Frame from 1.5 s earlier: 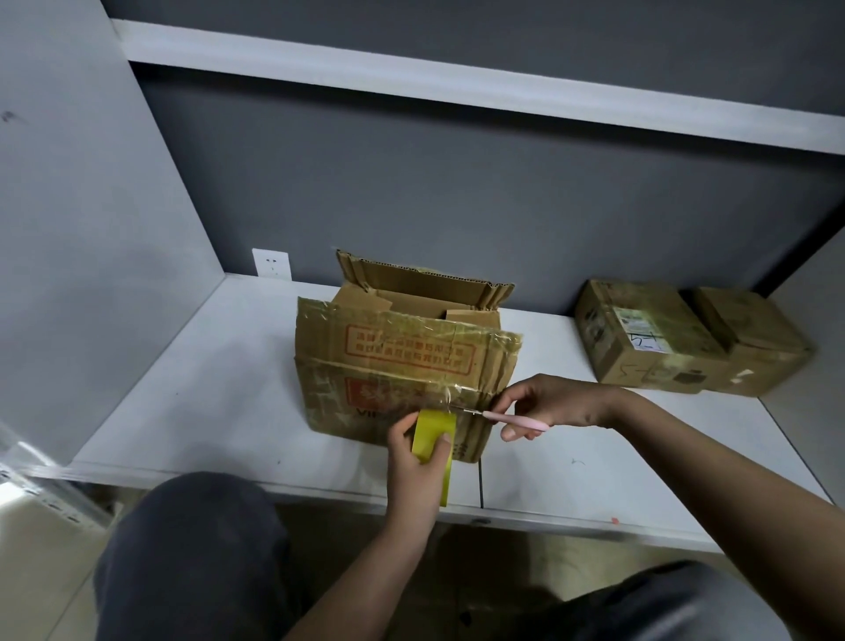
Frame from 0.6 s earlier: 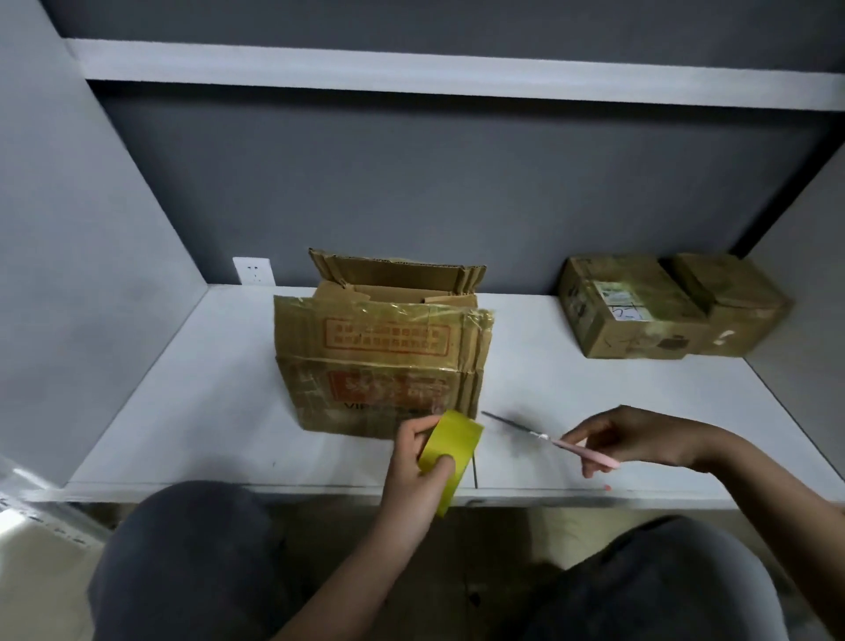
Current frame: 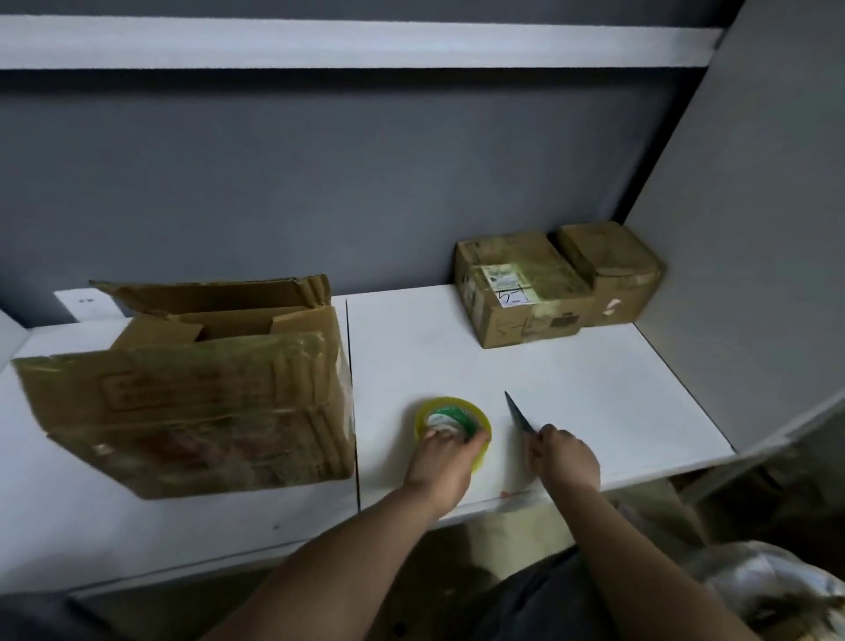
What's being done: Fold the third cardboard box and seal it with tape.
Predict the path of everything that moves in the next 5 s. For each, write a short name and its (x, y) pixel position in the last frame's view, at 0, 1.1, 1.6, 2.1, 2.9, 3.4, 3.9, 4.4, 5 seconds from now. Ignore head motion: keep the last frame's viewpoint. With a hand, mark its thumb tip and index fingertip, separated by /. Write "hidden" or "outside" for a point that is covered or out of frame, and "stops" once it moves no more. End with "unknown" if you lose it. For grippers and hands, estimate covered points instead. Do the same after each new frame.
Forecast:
cardboard box with red print: (211, 390) (214, 398) (226, 398) (219, 392) (202, 412) (189, 425) (192, 424) (199, 427) (210, 432)
yellow tape roll: (452, 431) (423, 443) stops
left hand: (454, 451)/(482, 419) (242, 357)/(230, 309) (248, 428)/(240, 314) (245, 412)/(223, 306) (140, 479)/(146, 464) (89, 448)/(105, 434) (179, 398)/(195, 360) (205, 415)/(162, 373) (129, 419)/(143, 359)
right hand: (536, 430)/(544, 441) (255, 369)/(304, 295) (274, 432)/(294, 318) (270, 424)/(299, 313) (226, 412)/(219, 410) (223, 431)/(210, 429) (266, 344)/(259, 332) (238, 409)/(260, 360) (269, 386)/(271, 351)

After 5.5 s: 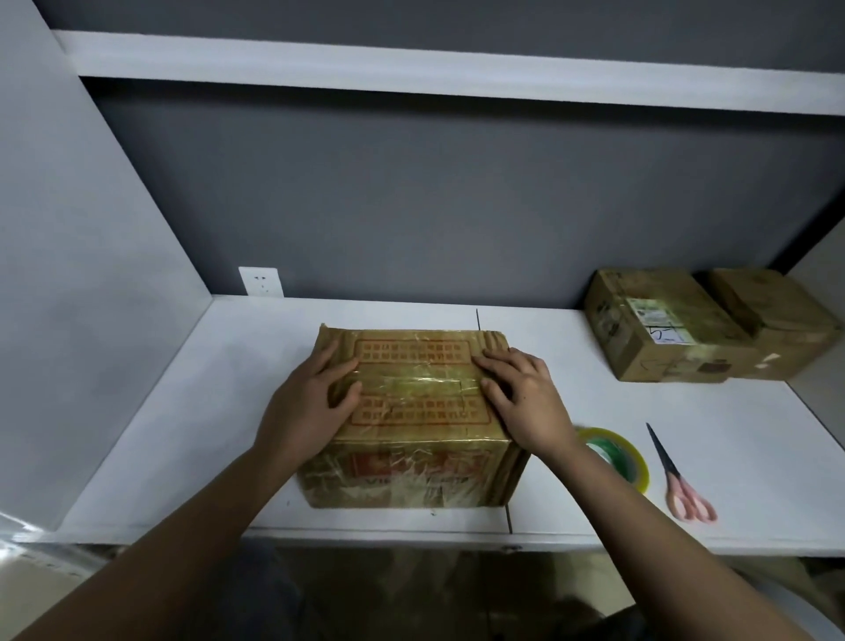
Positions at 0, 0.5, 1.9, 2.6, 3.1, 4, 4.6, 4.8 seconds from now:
yellow tape roll: (610, 461) (610, 461) (690, 461) (640, 398) (622, 423) (538, 384) (499, 363) (389, 361)
left hand: (359, 381)/(357, 353) (340, 363)/(340, 341) (660, 486)/(664, 470) (607, 444)/(620, 420) (622, 454)/(613, 429) (553, 346)/(538, 360) (515, 359)/(460, 352) (438, 303)/(399, 331)
right hand: (482, 376)/(476, 352) (489, 378)/(479, 354) (712, 464)/(721, 406) (667, 394)/(669, 380) (648, 368)/(654, 375) (581, 314)/(583, 312) (581, 244)/(599, 266) (603, 186)/(608, 213)

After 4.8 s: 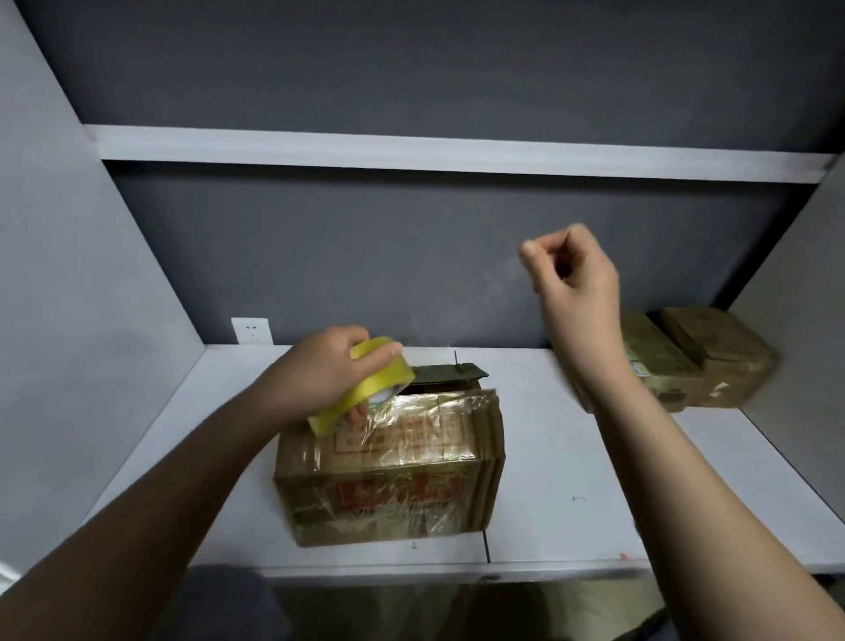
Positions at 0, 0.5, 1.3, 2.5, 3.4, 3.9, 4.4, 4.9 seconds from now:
yellow tape roll: (362, 387) (320, 384) (323, 394) (347, 396) (352, 398) (358, 397) (358, 394) (350, 384)
left hand: (401, 339)/(371, 364) (358, 327)/(319, 357) (358, 343)/(332, 367) (373, 363)/(367, 366) (377, 369)/(372, 372) (384, 369)/(375, 374) (381, 418)/(386, 367) (376, 397)/(382, 359)
right hand: (521, 247)/(528, 266) (465, 340)/(468, 353) (470, 358)/(473, 370) (508, 362)/(512, 377) (471, 408)/(487, 435) (413, 432)/(450, 382) (390, 468)/(435, 379) (404, 466)/(427, 365)

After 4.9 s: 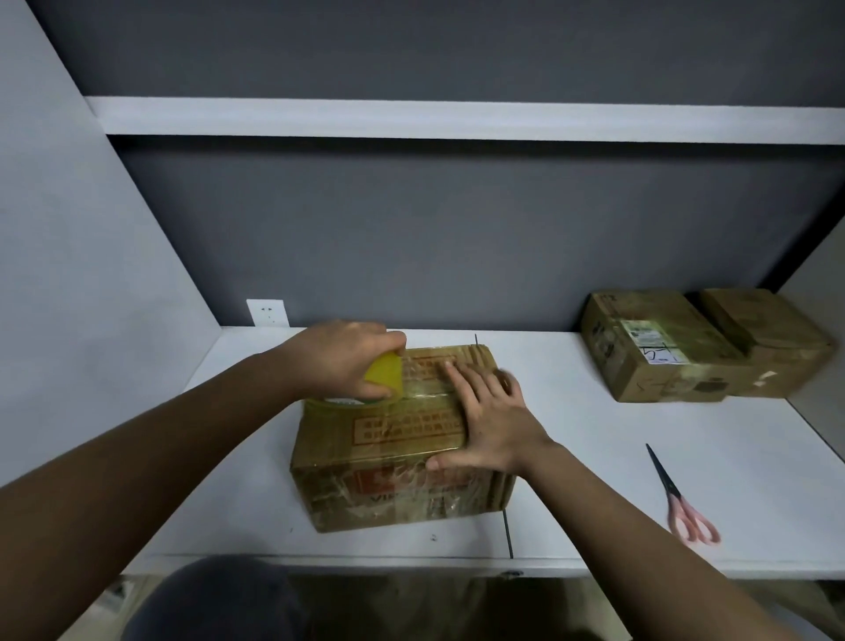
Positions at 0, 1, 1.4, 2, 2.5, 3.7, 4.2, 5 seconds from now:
cardboard box with red print: (403, 440) (403, 440) (403, 440) (403, 440) (403, 440) (403, 440) (403, 440) (471, 399)
yellow tape roll: (367, 375) (369, 379) (369, 376) (310, 386) (316, 378) (325, 374) (243, 387) (385, 455)
left hand: (395, 389)/(401, 348) (400, 382)/(402, 345) (396, 380)/(392, 327) (359, 375)/(366, 350) (350, 374)/(348, 330) (327, 374)/(328, 330) (257, 370)/(291, 342) (393, 456)/(380, 413)
right hand: (425, 462)/(449, 353) (431, 453)/(432, 380) (388, 464)/(410, 375) (386, 468)/(403, 378) (350, 465)/(371, 367) (337, 460)/(361, 387) (341, 461)/(362, 382) (444, 410)/(430, 378)

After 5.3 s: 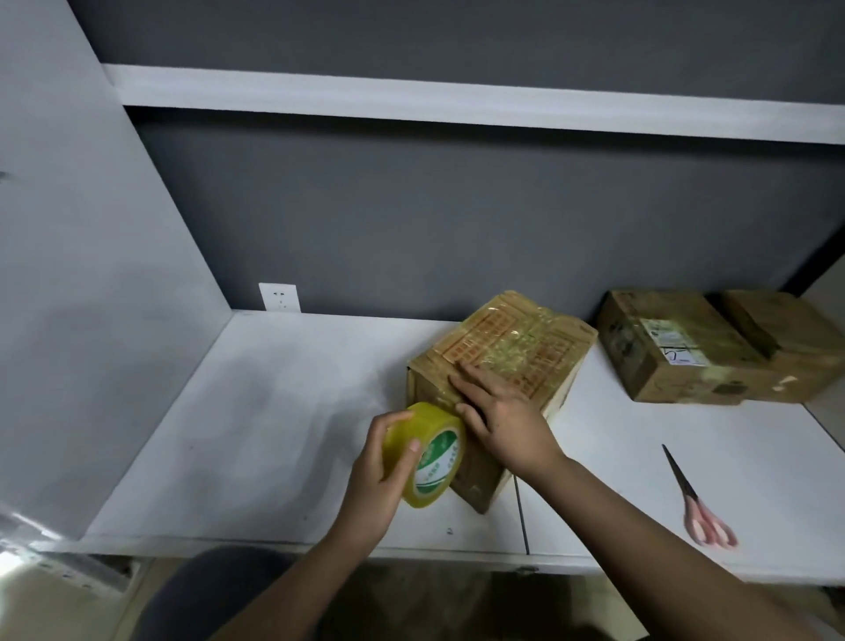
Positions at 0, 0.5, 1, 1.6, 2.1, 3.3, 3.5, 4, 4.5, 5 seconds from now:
cardboard box with red print: (499, 390) (483, 383) stops
yellow tape roll: (425, 453) (431, 477) (441, 483) (439, 482) (452, 464) (451, 477) (445, 477) (445, 484) (442, 485) (437, 483)
pink-handled scissors: (693, 501) (693, 501) (693, 501) (693, 501) (693, 501) (639, 522) (559, 505) (508, 464) (497, 465) (497, 461)
left hand: (426, 444)/(417, 413) (448, 464)/(437, 454) (455, 462)/(449, 441) (433, 461)/(436, 434) (634, 415)/(623, 396) (468, 471)/(430, 428) (461, 473)/(434, 431) (456, 474)/(438, 436) (453, 472)/(434, 436) (450, 474)/(427, 436)
right hand: (458, 400)/(451, 371) (471, 395)/(461, 372) (450, 398)/(459, 365) (473, 383)/(475, 358) (684, 427)/(675, 413) (649, 557)/(636, 534) (560, 531)/(561, 516) (502, 480)/(510, 477) (492, 476)/(500, 481) (496, 483)/(501, 475)

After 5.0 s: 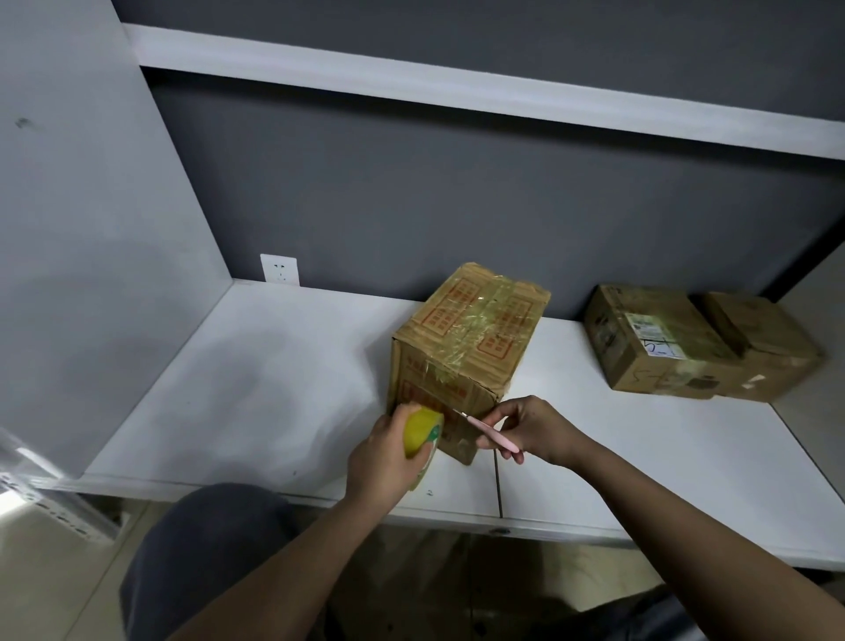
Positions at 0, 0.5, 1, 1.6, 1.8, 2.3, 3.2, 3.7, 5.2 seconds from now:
cardboard box with red print: (466, 357) (466, 357) (466, 357) (466, 357) (466, 357) (472, 358) (461, 358) (446, 387) (417, 390)
yellow tape roll: (420, 443) (382, 459) (551, 474) (566, 457) (575, 454) (566, 458) stops
pink-handled scissors: (477, 423) (488, 471) (611, 461) (626, 479) (626, 476) (622, 476) (622, 476) (622, 476) hidden
left hand: (433, 435)/(414, 400) (384, 442)/(377, 415) (551, 494)/(577, 474) (560, 488)/(594, 481) (585, 497)/(616, 477) (433, 371)/(436, 329) (431, 405)/(421, 362) (379, 388)/(389, 359) (365, 348)/(325, 322)
right hand: (475, 443)/(479, 436) (501, 491)/(496, 483) (614, 473)/(617, 490) (634, 477)/(641, 486) (634, 482)/(641, 487) (458, 365)/(460, 335) (441, 387)/(458, 336) (427, 401)/(419, 375) (494, 339)/(477, 365)

